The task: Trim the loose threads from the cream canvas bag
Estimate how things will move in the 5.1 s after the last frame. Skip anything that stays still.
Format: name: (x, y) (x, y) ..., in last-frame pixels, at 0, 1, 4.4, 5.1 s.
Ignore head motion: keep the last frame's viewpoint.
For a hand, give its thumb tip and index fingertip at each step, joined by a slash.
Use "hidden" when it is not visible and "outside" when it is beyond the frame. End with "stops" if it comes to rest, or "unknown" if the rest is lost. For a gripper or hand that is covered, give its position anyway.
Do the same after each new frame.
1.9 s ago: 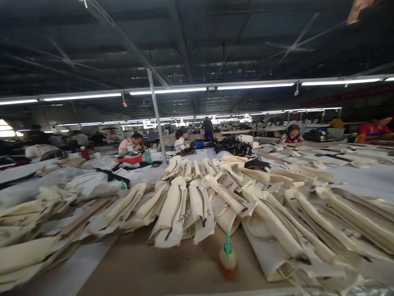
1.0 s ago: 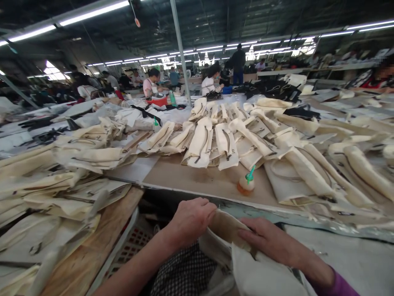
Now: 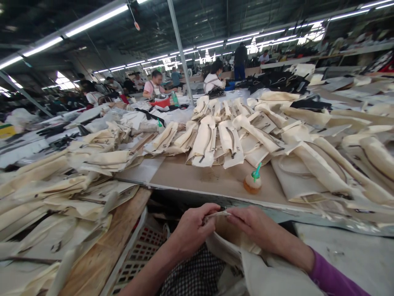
cream canvas bag: (247, 261) (230, 250) (238, 252) (234, 228)
left hand: (212, 222)/(224, 214) (218, 225)/(209, 204) (219, 238)/(219, 205) (209, 214)/(221, 202)
right hand: (227, 215)/(228, 226) (245, 244)/(238, 228) unknown

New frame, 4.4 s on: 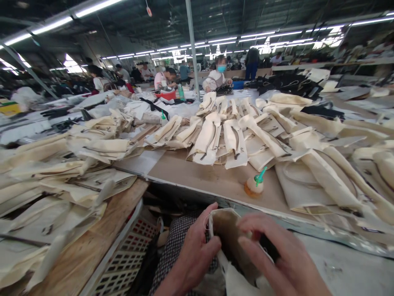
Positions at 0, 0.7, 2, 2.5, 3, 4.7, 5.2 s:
cream canvas bag: (234, 259) (231, 233) outside outside outside hidden hidden
left hand: (215, 241)/(217, 207) (207, 215)/(220, 204) (183, 268)/(193, 241) (189, 277)/(191, 244) outside/(196, 271) unknown

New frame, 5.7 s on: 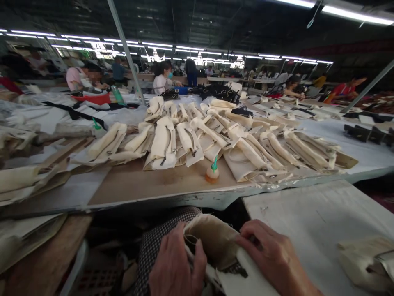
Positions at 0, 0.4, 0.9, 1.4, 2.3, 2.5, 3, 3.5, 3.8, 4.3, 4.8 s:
cream canvas bag: (223, 259) (229, 276) (238, 277) (240, 284) (225, 256) (223, 256) (226, 259) (225, 265) (233, 270) (219, 277) (197, 271)
right hand: (240, 238)/(242, 244) (249, 251)/(244, 252) (249, 240)/(249, 249) (250, 256)/(249, 267) (245, 242)/(241, 235) (240, 234)/(238, 234) (236, 231)/(235, 234) (237, 235)/(236, 241) (242, 238)/(240, 243) (235, 250)/(237, 248) (215, 251)/(223, 257)

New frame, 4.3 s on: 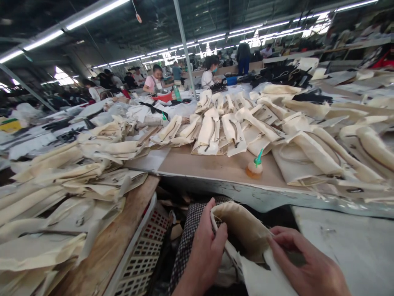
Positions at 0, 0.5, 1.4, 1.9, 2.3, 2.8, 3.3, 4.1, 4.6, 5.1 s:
cream canvas bag: (247, 253) (227, 238) (234, 237) (236, 250) (220, 248) (211, 235) (207, 223) (212, 222) (219, 220) (220, 222)
left hand: (222, 224)/(214, 202) (202, 219)/(205, 197) (212, 217)/(209, 197) (201, 214)/(208, 210) (197, 220)/(203, 216) (193, 209)/(196, 209) (192, 199)/(197, 199) (203, 200)/(205, 197) (210, 200)/(214, 201) (212, 201)/(215, 202)
right hand: (270, 241)/(272, 241) (246, 230)/(254, 239) (223, 200)/(220, 201) (220, 202)/(218, 203) (214, 205)/(212, 209) (210, 203)/(207, 206) (209, 197)/(207, 200) (213, 197)/(211, 198) (223, 189)/(218, 195) (223, 192)/(216, 196)

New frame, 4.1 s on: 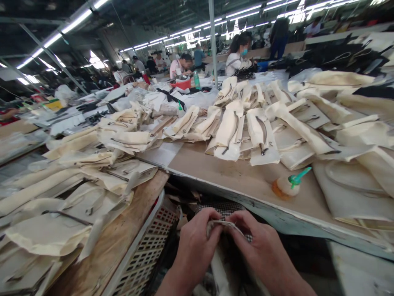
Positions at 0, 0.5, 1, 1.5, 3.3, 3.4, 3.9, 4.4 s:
cream canvas bag: (227, 263) (237, 266) (238, 271) (240, 269) (244, 244) (241, 260) (246, 264) (248, 263)
left hand: (216, 225)/(220, 222) (226, 226)/(230, 229) (228, 229)/(232, 231) (228, 227)/(231, 230) (234, 224)/(237, 227) (232, 224)/(236, 228) (232, 226)/(237, 228) (234, 223)/(239, 227)
right hand: (231, 226)/(228, 225) (248, 224)/(239, 227) (248, 228)/(237, 229) (250, 234)/(254, 243) (251, 225)/(240, 222) (252, 226)/(241, 226) (256, 229)/(254, 231) (259, 226)/(249, 222)

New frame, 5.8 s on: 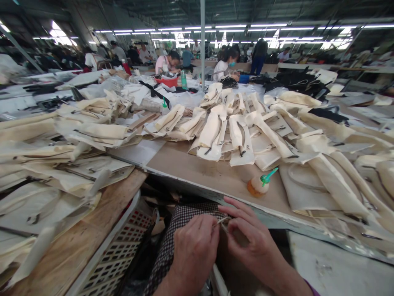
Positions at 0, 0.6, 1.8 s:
left hand: (212, 224)/(217, 229) (213, 231)/(221, 231) (211, 234)/(222, 227)

